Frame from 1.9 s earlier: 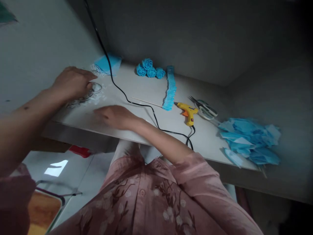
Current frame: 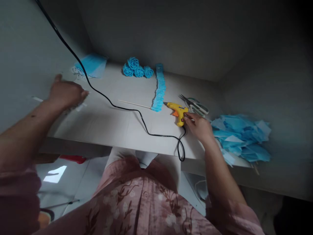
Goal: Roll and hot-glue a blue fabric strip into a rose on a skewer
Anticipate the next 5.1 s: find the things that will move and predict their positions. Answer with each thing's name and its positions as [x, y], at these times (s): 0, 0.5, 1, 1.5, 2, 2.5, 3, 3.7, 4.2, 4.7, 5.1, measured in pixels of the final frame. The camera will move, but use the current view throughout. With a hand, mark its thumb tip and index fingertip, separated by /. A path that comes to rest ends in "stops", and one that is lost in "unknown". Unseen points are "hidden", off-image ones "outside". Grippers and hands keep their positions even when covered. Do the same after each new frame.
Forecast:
yellow hot glue gun: [178, 111] [178, 111] [178, 111] [178, 110] [182, 104] [179, 79] [187, 95] [180, 102] [178, 104] [176, 105] [181, 103]
wooden skewer: [136, 104] [136, 104] [136, 104] [136, 104] [139, 104] [140, 105] [141, 106] [143, 108] stops
right hand: [185, 118]/[183, 113] [185, 114]/[184, 114] [186, 114]/[183, 114] [178, 114]/[180, 119] [182, 113]/[182, 109] [175, 91]/[176, 90] [182, 104]/[182, 101] [178, 102]/[177, 114] [176, 102]/[176, 116] [173, 104]/[173, 117] [177, 103]/[178, 116]

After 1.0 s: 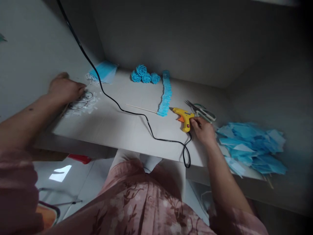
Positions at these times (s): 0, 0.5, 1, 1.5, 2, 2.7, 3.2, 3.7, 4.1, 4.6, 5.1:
yellow hot glue gun: [184, 117] [184, 116] [188, 110] [185, 86] [193, 101] [186, 108] [184, 110] [182, 111] [187, 109] [182, 111] [182, 111]
wooden skewer: [143, 109] [143, 109] [146, 108] [147, 109] [147, 110] [149, 112] stops
left hand: [85, 84]/[85, 87] [116, 99]/[117, 96] [146, 109]/[146, 109] [146, 110]/[147, 108] [145, 109]/[147, 108] [146, 111]/[147, 111] [146, 112]/[147, 112] [145, 110]/[147, 112] stops
right hand: [191, 120]/[188, 120] [184, 119]/[186, 125] [187, 119]/[188, 114] [182, 97]/[182, 97] [188, 110]/[188, 107] [184, 108]/[183, 119] [182, 108]/[182, 122] [180, 109]/[179, 122] [183, 109]/[184, 121] [178, 111]/[178, 121] [178, 111]/[178, 121]

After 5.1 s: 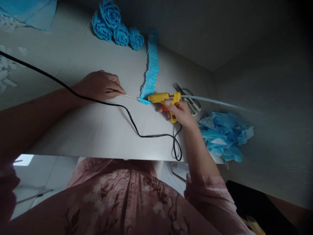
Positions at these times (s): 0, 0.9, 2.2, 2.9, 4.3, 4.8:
yellow hot glue gun: [168, 100] [171, 100] [170, 100] [174, 99] [171, 100] [170, 100]

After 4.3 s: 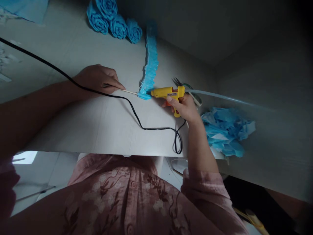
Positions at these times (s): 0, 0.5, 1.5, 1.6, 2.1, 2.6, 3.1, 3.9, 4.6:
yellow hot glue gun: [171, 95] [169, 95] [168, 94] [168, 95] [174, 93] [173, 94] [175, 93] [168, 95] [177, 92]

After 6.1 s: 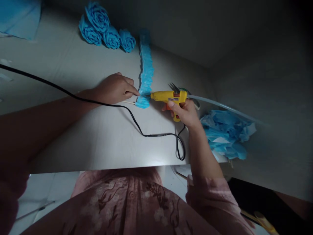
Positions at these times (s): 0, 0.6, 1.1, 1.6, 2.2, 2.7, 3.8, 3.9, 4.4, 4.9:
yellow hot glue gun: [173, 99] [172, 100] [168, 100] [171, 99] [173, 99] [179, 95] [173, 100] stops
left hand: [132, 92]/[138, 96] [131, 91]/[137, 96] [133, 91]/[138, 96] [131, 92]/[139, 96] [132, 92]/[139, 96] [132, 92]/[138, 95] [121, 100]/[125, 96] [123, 102]/[125, 98] stops
right hand: [166, 101]/[165, 109] [166, 102]/[165, 109] [162, 102]/[162, 110] [165, 101]/[163, 109] [167, 100]/[165, 108] [173, 96]/[169, 104] [169, 101]/[165, 111] stops

